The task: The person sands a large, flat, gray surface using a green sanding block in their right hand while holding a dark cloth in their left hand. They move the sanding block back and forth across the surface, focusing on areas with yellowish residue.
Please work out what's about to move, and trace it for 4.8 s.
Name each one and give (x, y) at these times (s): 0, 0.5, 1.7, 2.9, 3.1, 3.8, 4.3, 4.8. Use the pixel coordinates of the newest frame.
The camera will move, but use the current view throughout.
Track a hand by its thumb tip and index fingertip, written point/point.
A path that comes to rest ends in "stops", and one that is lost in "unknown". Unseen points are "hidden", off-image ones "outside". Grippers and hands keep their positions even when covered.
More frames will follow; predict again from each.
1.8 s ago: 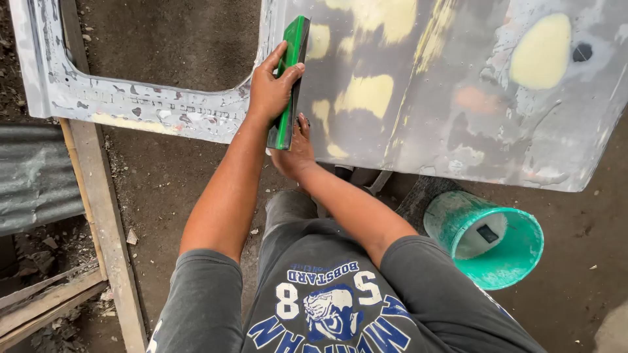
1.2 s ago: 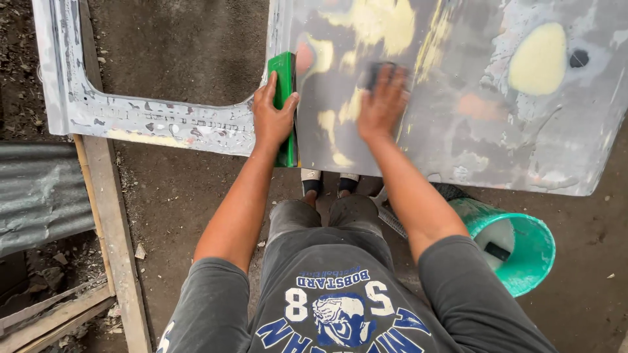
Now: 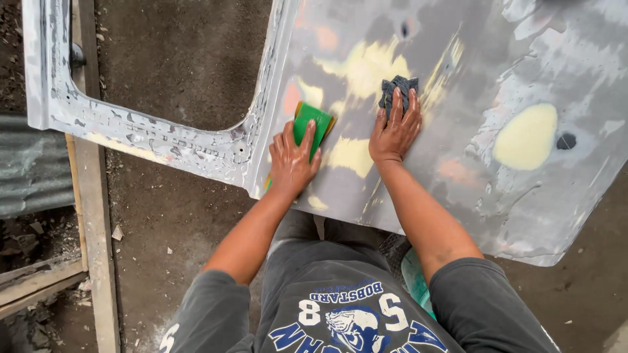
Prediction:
green sanding block: (301, 147) (314, 121) (317, 95) (314, 58) (302, 119) (293, 151) (305, 101) (316, 57)
dark gray and yellow cloth: (398, 96) (401, 97) (396, 97) (393, 85) (391, 86) (371, 89) stops
left hand: (317, 151)/(312, 121) (329, 130)/(324, 94) (334, 100)/(327, 62) (332, 64)/(324, 23) (317, 122)/(311, 86) (314, 150)/(308, 116) (324, 103)/(315, 66) (333, 55)/(324, 15)
right hand: (381, 112)/(398, 90) (383, 114)/(400, 92) (381, 111)/(397, 88) (369, 101)/(392, 76) (368, 102)/(391, 76) (362, 109)/(372, 81) stops

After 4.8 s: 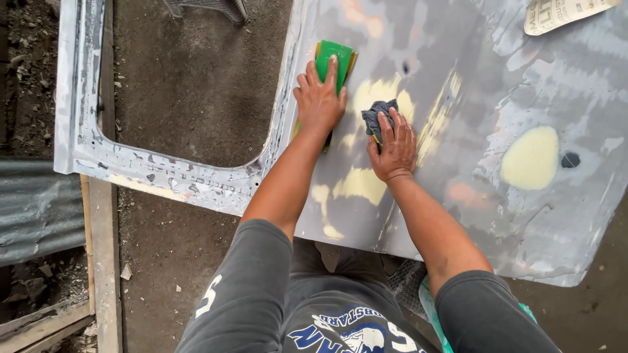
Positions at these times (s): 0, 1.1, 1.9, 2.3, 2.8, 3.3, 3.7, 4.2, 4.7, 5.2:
green sanding block: (326, 94) (313, 147) (341, 111) (320, 195) (326, 173) (336, 111) (332, 151) (329, 167) (338, 132) (343, 92)
left hand: (342, 92)/(332, 57) (329, 151)/(321, 119) (360, 113)/(350, 79) (338, 194)/(332, 164) (342, 178)/(336, 146) (354, 114)/(346, 80) (349, 152)/(341, 120) (345, 168)/(339, 136) (353, 134)/(346, 99) (362, 91)/(352, 55)

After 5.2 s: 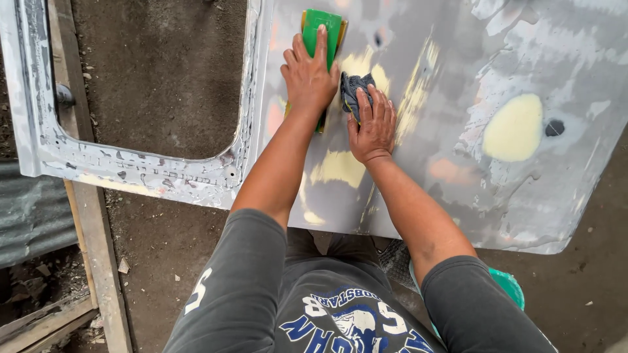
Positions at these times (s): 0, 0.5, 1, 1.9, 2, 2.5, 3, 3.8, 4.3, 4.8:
green sanding block: (315, 69) (313, 83) (307, 143) (315, 66) (314, 77) (306, 76) (302, 135) (291, 74) (294, 119) (293, 153)
left hand: (336, 67)/(320, 26) (333, 81)/(318, 44) (325, 147)/(315, 113) (334, 66)/(321, 25) (332, 76)/(319, 34) (326, 68)/(307, 31) (319, 131)/(306, 99) (308, 59)/(284, 26) (311, 112)/(292, 81) (310, 145)/(292, 114)

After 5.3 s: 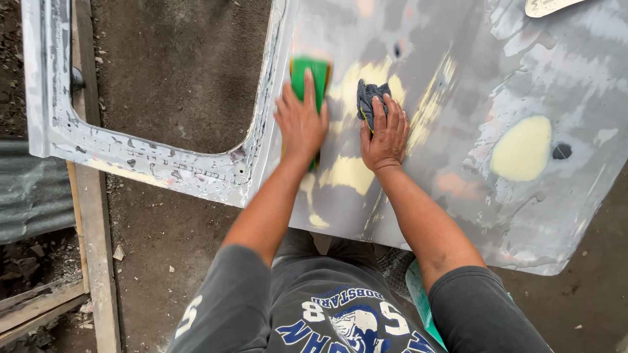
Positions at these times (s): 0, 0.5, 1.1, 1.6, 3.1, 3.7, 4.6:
green sanding block: (306, 112) (308, 73) (308, 78) (307, 135) (307, 77) (309, 82) (302, 121)
left hand: (324, 106)/(306, 70) (328, 64)/(308, 28) (327, 75)/(309, 38) (325, 131)/(312, 99) (326, 75)/(312, 37) (327, 81)/(315, 43) (319, 121)/(307, 87)

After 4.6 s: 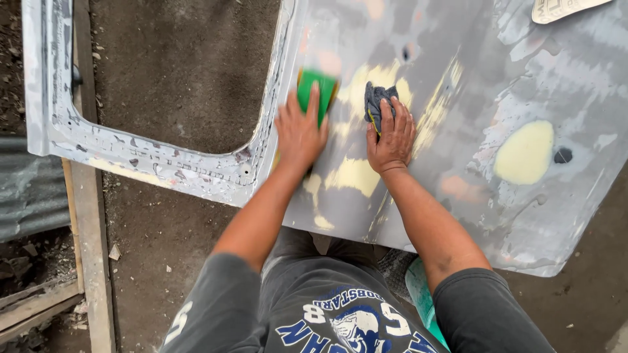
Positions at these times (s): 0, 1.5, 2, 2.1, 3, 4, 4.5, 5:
green sanding block: (308, 121) (297, 158) (304, 124) (296, 159) (309, 102) (305, 114) (319, 62) (305, 118)
left hand: (325, 121)/(314, 86) (315, 160)/(307, 126) (320, 127)/(311, 91) (313, 157)/(305, 123) (328, 101)/(317, 64) (321, 114)/(311, 77) (336, 64)/(326, 22) (324, 118)/(315, 84)

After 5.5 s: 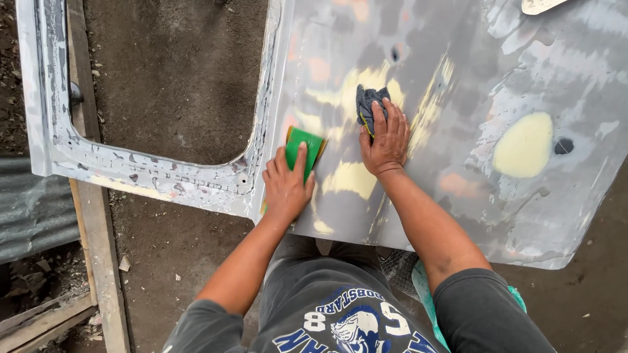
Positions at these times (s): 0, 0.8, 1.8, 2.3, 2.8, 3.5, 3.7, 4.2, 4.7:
green sanding block: (294, 173) (301, 148) (350, 76) (280, 183) (298, 183) (352, 174) (353, 169) (384, 118) (343, 187)
dark gray and yellow cloth: (373, 107) (372, 108) (366, 162) (365, 53) (410, 181) (424, 184) stops
left hand: (312, 176)/(303, 144) (318, 149)/(308, 116) (367, 81)/(364, 39) (297, 180)/(282, 151) (317, 183)/(308, 151) (323, 158)/(316, 134) (321, 141)/(317, 108) (330, 136)/(328, 102) (405, 213)/(445, 196)
right hand: (363, 129)/(376, 103) (361, 129)/(374, 103) (365, 176)/(369, 160) (357, 76)/(366, 44) (398, 190)/(414, 173) (323, 178)/(365, 154) (331, 177)/(362, 152) (368, 122)/(392, 95) (327, 194)/(350, 180)

